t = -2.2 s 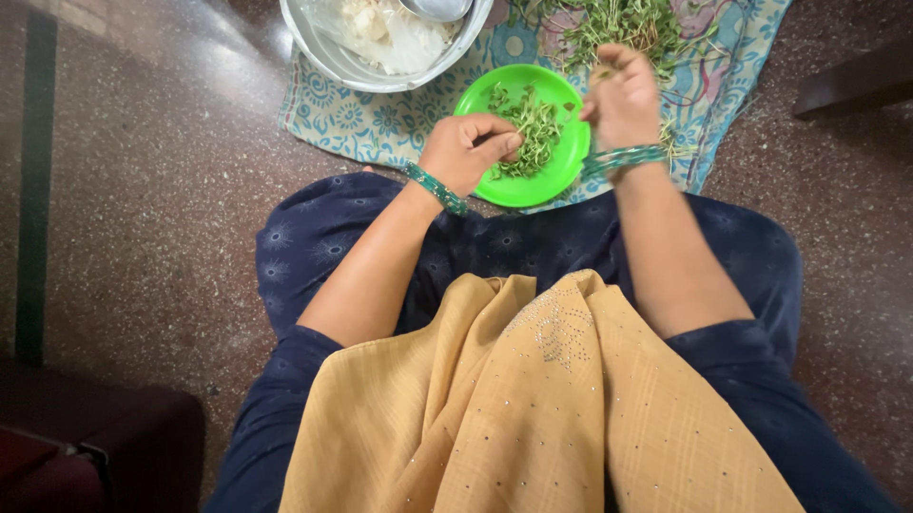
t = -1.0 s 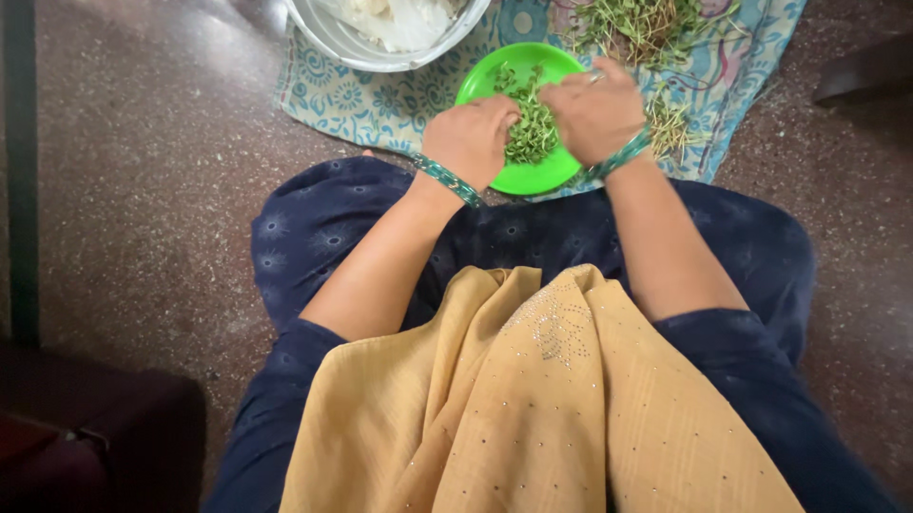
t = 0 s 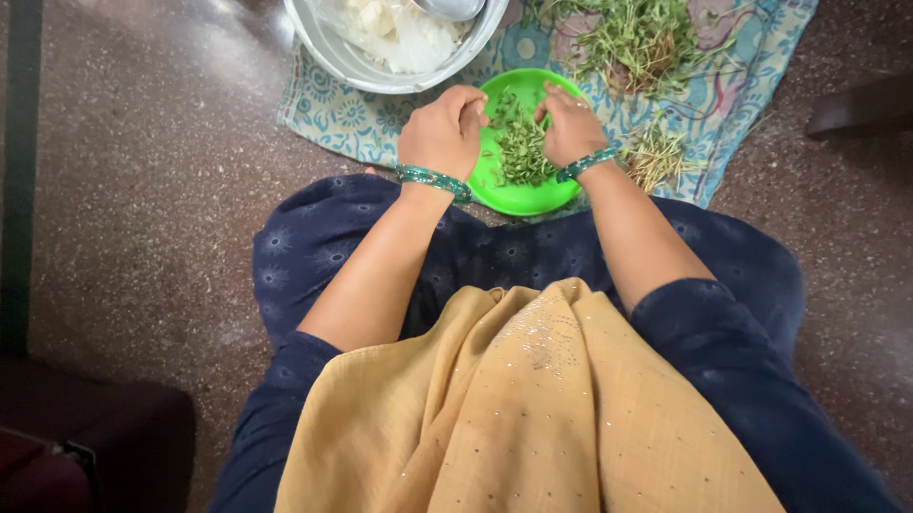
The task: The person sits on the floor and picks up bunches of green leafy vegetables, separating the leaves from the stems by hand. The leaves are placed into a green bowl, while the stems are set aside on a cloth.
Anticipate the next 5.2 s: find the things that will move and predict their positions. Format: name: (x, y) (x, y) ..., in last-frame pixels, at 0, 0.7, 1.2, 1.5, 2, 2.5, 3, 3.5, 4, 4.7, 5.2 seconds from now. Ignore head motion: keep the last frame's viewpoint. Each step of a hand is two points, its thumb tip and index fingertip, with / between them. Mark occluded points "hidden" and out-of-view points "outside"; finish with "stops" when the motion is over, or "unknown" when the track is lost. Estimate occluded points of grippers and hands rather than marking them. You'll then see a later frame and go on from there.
small green sprig: (544, 120) (490, 118) (616, 88) hidden hidden hidden hidden hidden hidden hidden hidden
left hand: (475, 106)/(480, 98) (490, 125)/(486, 65) (494, 133)/(492, 86) (507, 146)/(505, 101) (515, 163)/(519, 120) (515, 168)/(523, 129) (514, 173)/(519, 144) (520, 180)/(521, 154) (519, 185)/(523, 158) (517, 182)/(516, 160) (517, 185)/(514, 163)
right hand: (556, 126)/(540, 116) (509, 125)/(503, 106) (621, 100)/(611, 89) (680, 78)/(683, 81) (704, 23)/(714, 10) (729, 16)/outside (734, 5)/outside (722, 18)/(739, 6) (719, 21)/(736, 4) (745, 15)/outside (776, 22)/(790, 10)

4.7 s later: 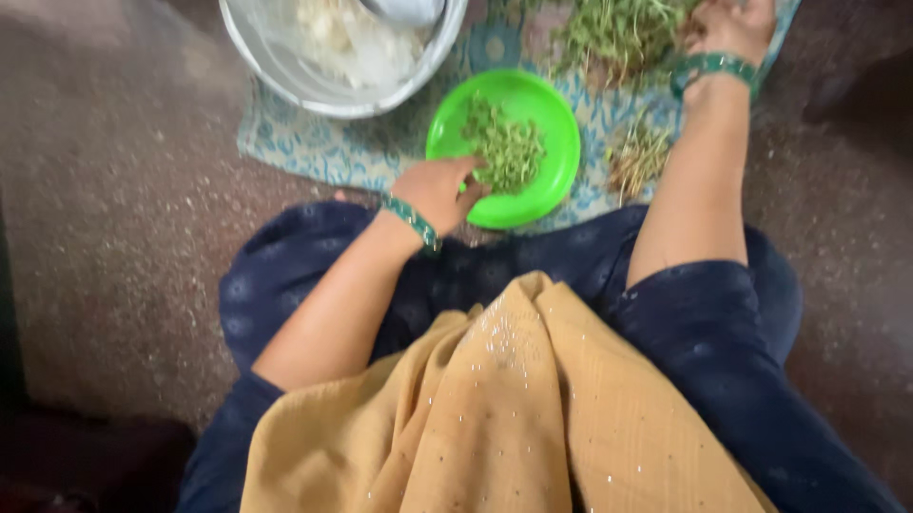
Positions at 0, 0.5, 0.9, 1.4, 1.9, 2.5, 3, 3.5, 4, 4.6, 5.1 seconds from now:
leafy green sprig: hidden hidden (682, 25) (670, 3) (489, 110) (484, 132) (486, 112) hidden hidden hidden hidden
left hand: (484, 189)/(483, 167) (484, 192)/(482, 170) (485, 195)/(484, 170) (483, 186)/(481, 165) (494, 123)/(488, 116) (484, 126)/(489, 117) (468, 111)/(473, 110) (462, 116)/(468, 108) (486, 138)/(481, 128) (498, 151)/(496, 141) (497, 155)/(494, 145)
right hand: (703, 8)/outside (739, 11)/outside (679, 25)/(704, 1) outside (498, 106)/(496, 66) (493, 132)/(492, 93) (519, 126)/(520, 90) (520, 137)/(508, 109) (502, 116)/(497, 101) (663, 75)/(659, 57) (668, 35)/(668, 18)

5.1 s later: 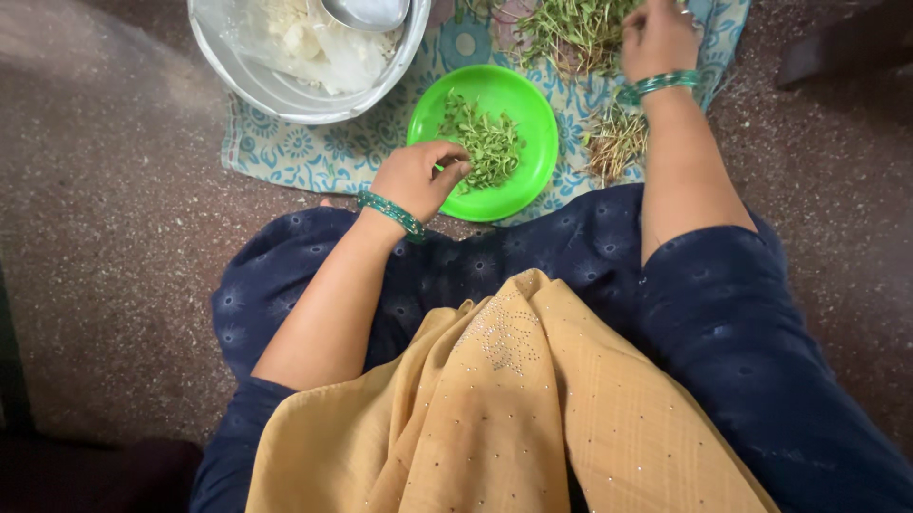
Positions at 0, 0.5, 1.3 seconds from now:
leafy green sprig: (629, 24) (710, 1) (457, 118)
left hand: (466, 167)/(464, 157) (462, 163)/(459, 155) (461, 134)/(456, 140)
right hand: (633, 29)/(631, 12) outside (461, 129)/(458, 73)

